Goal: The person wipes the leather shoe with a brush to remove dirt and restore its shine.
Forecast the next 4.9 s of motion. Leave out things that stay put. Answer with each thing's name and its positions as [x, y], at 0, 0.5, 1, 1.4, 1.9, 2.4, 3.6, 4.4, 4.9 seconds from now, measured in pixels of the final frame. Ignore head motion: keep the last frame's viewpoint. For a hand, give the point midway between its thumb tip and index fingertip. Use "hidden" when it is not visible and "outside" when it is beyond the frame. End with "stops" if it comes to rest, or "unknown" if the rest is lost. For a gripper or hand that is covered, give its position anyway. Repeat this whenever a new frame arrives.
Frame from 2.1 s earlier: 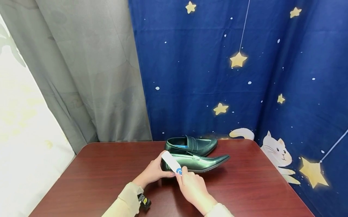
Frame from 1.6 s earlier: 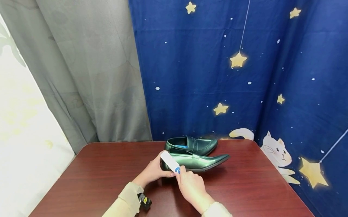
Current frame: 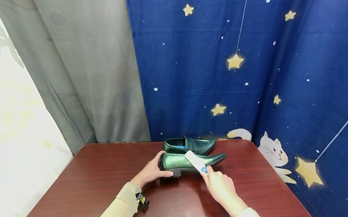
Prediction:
white and blue shoe brush: [197, 163] [207, 164] [217, 163] [223, 160] [230, 156] [230, 156] [221, 159] [212, 161] [202, 162]
right hand: [202, 174] [212, 176] [222, 175] [227, 170] [234, 166] [233, 167] [225, 172] [216, 172] [206, 173]

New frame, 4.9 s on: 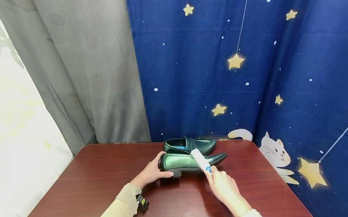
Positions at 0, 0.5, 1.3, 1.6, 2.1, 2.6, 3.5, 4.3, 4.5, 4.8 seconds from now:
white and blue shoe brush: [202, 162] [190, 163] [173, 164] [171, 165] [174, 164] [183, 164] [196, 164] [201, 166] [208, 165] [215, 165]
right hand: [206, 173] [193, 174] [176, 175] [174, 177] [177, 175] [187, 175] [200, 175] [207, 179] [213, 179] [220, 179]

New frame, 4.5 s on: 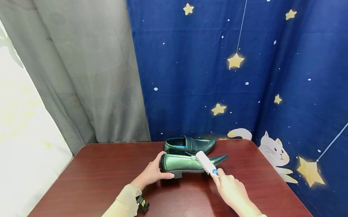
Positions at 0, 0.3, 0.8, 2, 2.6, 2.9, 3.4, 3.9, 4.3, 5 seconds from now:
white and blue shoe brush: [208, 165] [214, 165] [223, 163] [231, 168] [220, 165] [208, 166] [209, 169] [219, 170] [230, 170] [233, 170]
dark green leather loafer: [191, 164] [192, 164] [192, 166] [193, 171] stops
left hand: [167, 164] [167, 164] [166, 163] [166, 172] [165, 174] [165, 173] [164, 167] [164, 165] [164, 162] [165, 165]
right hand: [213, 178] [219, 178] [227, 177] [235, 180] [223, 177] [211, 177] [211, 180] [223, 181] [232, 182] [235, 182]

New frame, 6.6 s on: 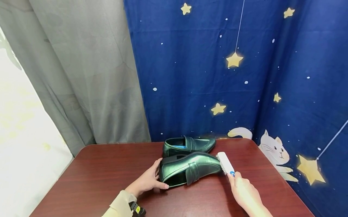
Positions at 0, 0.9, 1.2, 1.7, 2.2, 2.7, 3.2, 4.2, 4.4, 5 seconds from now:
white and blue shoe brush: [227, 165] [202, 160] [192, 162] [184, 164] [174, 167] [168, 171] [170, 169] [186, 164] [192, 162] [213, 162]
right hand: [229, 179] [205, 172] [196, 173] [188, 175] [178, 179] [172, 182] [175, 180] [191, 174] [197, 172] [216, 174]

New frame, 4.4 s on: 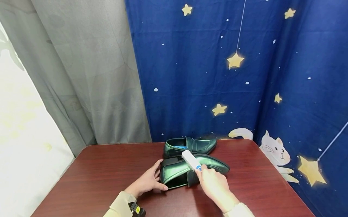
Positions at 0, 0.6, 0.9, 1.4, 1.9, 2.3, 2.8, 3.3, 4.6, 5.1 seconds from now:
white and blue shoe brush: [193, 162] [214, 162] [223, 165] [231, 170] [229, 168] [221, 163] [203, 159] [187, 163] [171, 170] [183, 166]
right hand: [197, 172] [217, 175] [225, 178] [233, 183] [231, 181] [223, 177] [206, 170] [190, 173] [175, 181] [186, 175]

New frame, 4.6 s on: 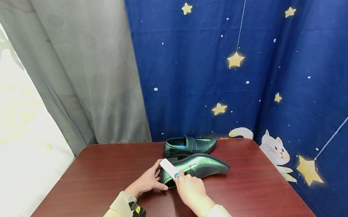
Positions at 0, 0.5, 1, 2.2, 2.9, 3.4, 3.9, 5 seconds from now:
white and blue shoe brush: [171, 170] [183, 165] [189, 162] [228, 166] [231, 168] [221, 162] [201, 158] [180, 165]
right hand: [175, 181] [186, 175] [193, 173] [231, 180] [233, 181] [224, 175] [204, 170] [183, 176]

